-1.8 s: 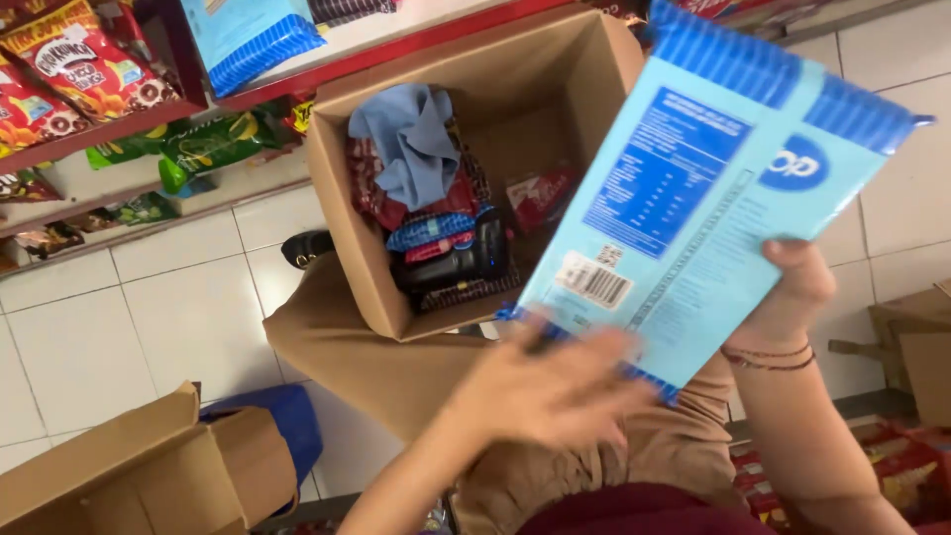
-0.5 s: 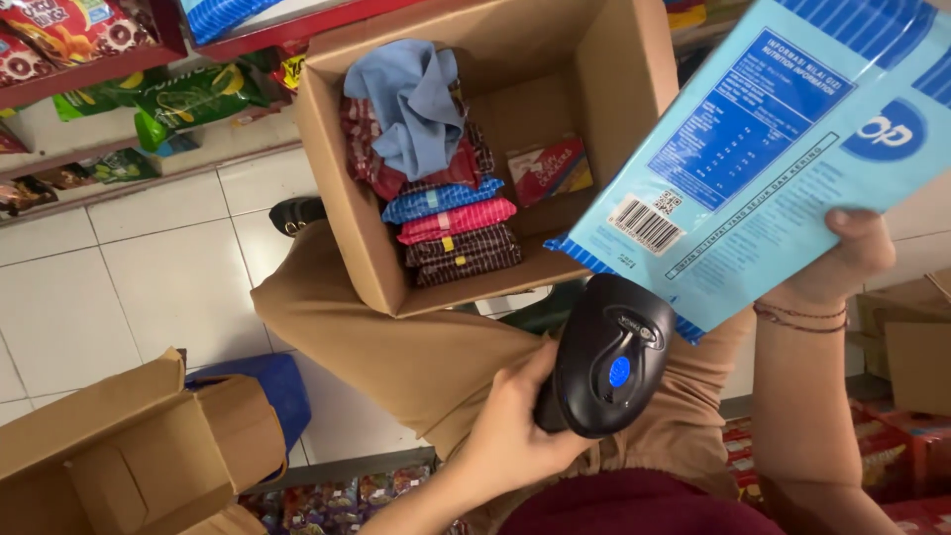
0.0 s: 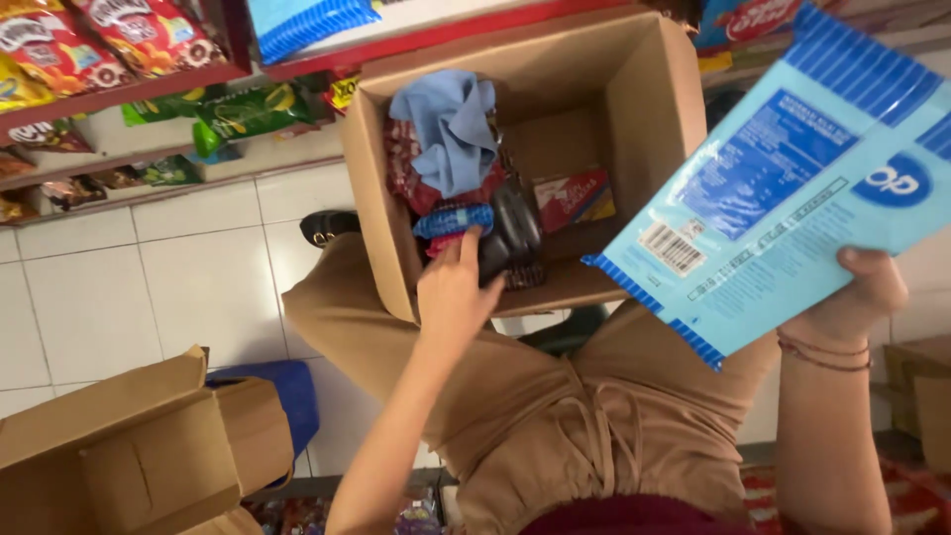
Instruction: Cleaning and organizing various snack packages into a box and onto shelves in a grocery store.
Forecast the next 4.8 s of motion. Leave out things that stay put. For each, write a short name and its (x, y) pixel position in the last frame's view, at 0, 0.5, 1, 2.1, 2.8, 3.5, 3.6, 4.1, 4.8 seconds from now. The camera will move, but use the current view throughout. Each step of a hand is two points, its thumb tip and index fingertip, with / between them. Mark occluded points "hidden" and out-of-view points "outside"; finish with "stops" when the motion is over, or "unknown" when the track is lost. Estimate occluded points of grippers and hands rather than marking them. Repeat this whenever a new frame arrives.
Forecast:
light blue TOP vanilla wafer pack: (780, 193) (761, 215) (679, 237) (564, 194) (638, 245) (656, 249) (655, 249) (636, 250) (605, 184)
light blue TOP vanilla wafer pack: (309, 21) (309, 21) (309, 21) (309, 21) (309, 21) (322, 8) (319, 5) (320, 9) (369, 68)
black barcode scanner: (508, 230) (466, 257) stops
left hand: (502, 278)/(476, 228) (491, 272)/(483, 224) (499, 281)/(486, 230) (576, 318)/(526, 247) (457, 200)/(484, 182) (346, 9)/(355, 15) (351, 5)/(355, 10) outside (424, 162)/(385, 140)
right hand: (836, 250)/(822, 186) (810, 254)/(821, 191) (742, 249)/(705, 212) (683, 259)/(663, 166) (673, 278)/(681, 213) (695, 281)/(687, 257) (691, 278)/(683, 253) (671, 273)/(680, 218) (651, 193)/(618, 183)

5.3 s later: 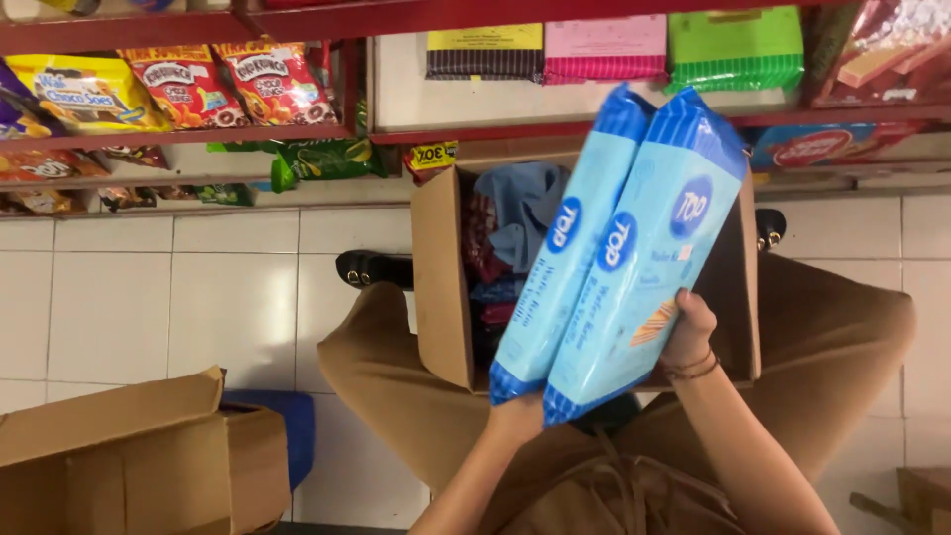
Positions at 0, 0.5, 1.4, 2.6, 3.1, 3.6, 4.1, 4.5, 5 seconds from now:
light blue TOP vanilla wafer pack: (651, 260) (592, 321) (533, 428) (473, 418) (537, 460) (634, 524) (761, 397) (890, 431) (888, 455)
light blue TOP vanilla wafer pack: (565, 253) (596, 258) (537, 373) (550, 363) (569, 368) (589, 436) (741, 344) (865, 379) (867, 414)
left hand: (572, 378)/(537, 324) (540, 377)/(494, 286) (510, 440)/(436, 361) (512, 419)/(474, 354) (563, 469)/(511, 350) outside/(469, 441) (692, 457)/(669, 391) (721, 251)/(704, 166) (660, 115)/(685, 81)
right hand: (683, 293)/(636, 255) (611, 344)/(619, 273) (569, 383)/(581, 323) (604, 430)/(691, 356) (663, 451)/(671, 355) (638, 447)/(643, 363) (746, 418)/(695, 309) (933, 417)/(861, 341) (832, 392)/(810, 363)

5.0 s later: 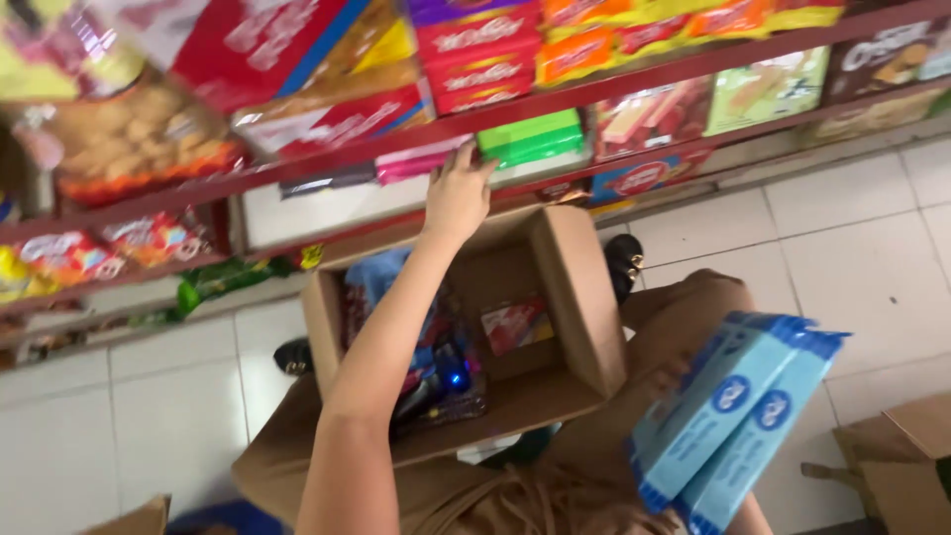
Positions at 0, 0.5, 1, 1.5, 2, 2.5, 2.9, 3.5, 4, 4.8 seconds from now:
light blue TOP vanilla wafer pack: (765, 431) (746, 451) (755, 449) (747, 481) (758, 460) (759, 424) (733, 410) (747, 397) (747, 381) (722, 378)
light blue TOP vanilla wafer pack: (713, 404) (697, 432) (709, 429) (700, 453) (705, 441) (711, 403) (690, 389) (700, 376) (699, 360) (684, 359)
green wafer pack: (530, 140) (523, 166) (550, 160) (531, 137) stops
pink wafer pack: (416, 160) (416, 160) (416, 160) (416, 160) (416, 160) (443, 172) (444, 160) (436, 155) stops
yellow and dark brown wafer pack: (327, 181) (327, 181) (327, 181) (327, 181) (327, 181) (327, 181) (327, 181) (327, 181) (354, 176) (359, 181)
left hand: (484, 188)/(493, 157) (505, 181)/(489, 162) (536, 170)/(514, 157) (506, 160)/(477, 179) (500, 161)/(481, 157) (414, 161)/(388, 155) (434, 154)/(400, 143) (409, 159)/(377, 147) (344, 161)/(303, 154) (359, 186)/(313, 167)
right hand: (711, 383)/(685, 361) (735, 387)/(713, 364) (718, 396)/(693, 373) (728, 417)/(701, 389) (710, 396)/(683, 369) (684, 376)/(656, 356) (740, 413)/(712, 394) (702, 353)/(677, 341) (700, 339)/(677, 331) (730, 386)/(672, 357)

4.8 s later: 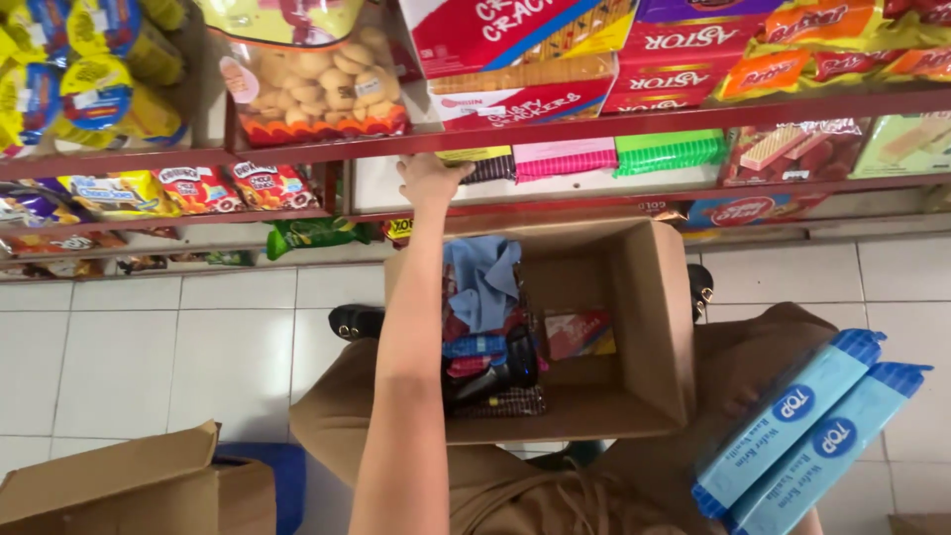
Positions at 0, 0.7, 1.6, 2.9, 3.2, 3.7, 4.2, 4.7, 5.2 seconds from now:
light blue TOP vanilla wafer pack: (825, 449) (696, 447) (416, 387) (357, 180) (348, 180) (350, 180) (351, 181) (338, 180) (342, 182)
light blue TOP vanilla wafer pack: (783, 419) (647, 404) hidden (372, 201) (374, 201) (378, 202) (373, 199) (367, 196) (362, 193)
yellow and dark brown wafer pack: (478, 163) (438, 172) (438, 172) (442, 162) (436, 159) (436, 155) (450, 163) stops
left hand: (472, 168)/(430, 139) (628, 534)/(608, 393) (408, 403)/(375, 348) (355, 155)/(342, 131) (352, 158)/(337, 138) (357, 156)/(342, 143) (357, 168)/(323, 152) (379, 194)/(346, 159) (400, 248)/(365, 204)
right hand: (833, 459)/(768, 414) (752, 419)/(725, 369) (486, 361)/(468, 357) (448, 198)/(438, 152) (442, 198)/(433, 149) (390, 178)/(392, 153) (391, 170)/(392, 144) (386, 164)/(387, 139) (392, 162)/(393, 142)

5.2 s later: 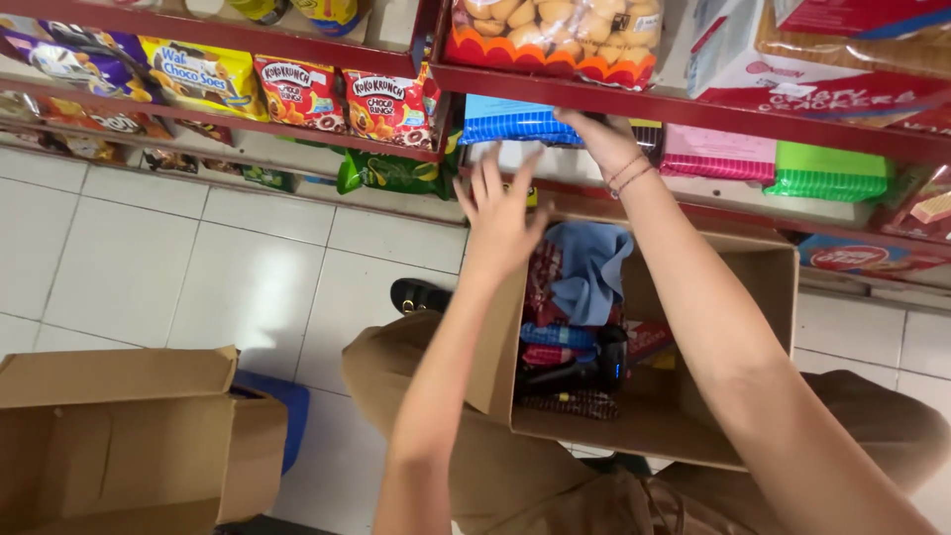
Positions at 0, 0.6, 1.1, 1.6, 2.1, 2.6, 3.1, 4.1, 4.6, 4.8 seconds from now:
light blue TOP vanilla wafer pack: (517, 119) (551, 113) stops
light blue cleaning cloth: (588, 269) (588, 269) (588, 269) (588, 269) (588, 269) (582, 259) (778, 273) (754, 347) (748, 357) (735, 323)
dark red plastic bag: (544, 282) (544, 282) (544, 282) (544, 282) (544, 282) (557, 233) (761, 240) (741, 286) (734, 306) (728, 274)
left hand: (548, 209)/(534, 150) (593, 371)/(585, 334) unknown
right hand: (557, 112)/(560, 91) (596, 147)/(626, 117) (699, 334)/(721, 314) (673, 317)/(697, 288) (636, 345)/(635, 318) (586, 288)/(581, 248) (758, 300)/(796, 297) (741, 362)/(762, 365) (732, 343)/(748, 347) (726, 322)/(740, 324)

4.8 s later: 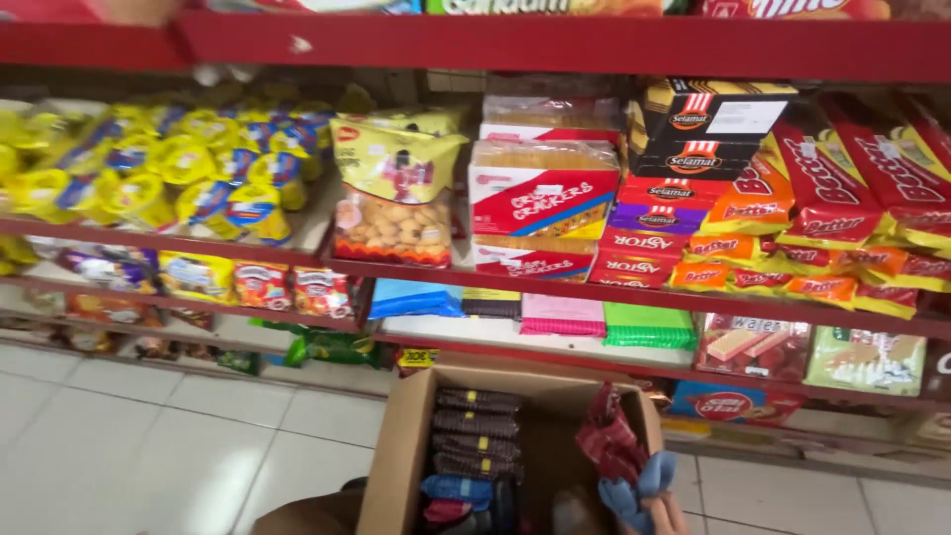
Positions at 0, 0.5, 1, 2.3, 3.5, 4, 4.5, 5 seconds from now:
light blue cleaning cloth: (636, 490) (627, 468) (638, 513) outside (583, 524) outside (445, 435) (474, 337)
dark red plastic bag: (609, 434) (594, 413) (590, 493) (580, 528) stops
red Crispy Crackers pack: hidden (555, 487) outside outside outside (593, 519) (542, 332) (542, 271)
right hand: (628, 490)/(640, 492) (617, 478)/(632, 467) (626, 514)/(645, 501) outside outside/(659, 522) outside/(626, 483) (584, 380)/(651, 303) (587, 299)/(640, 243)

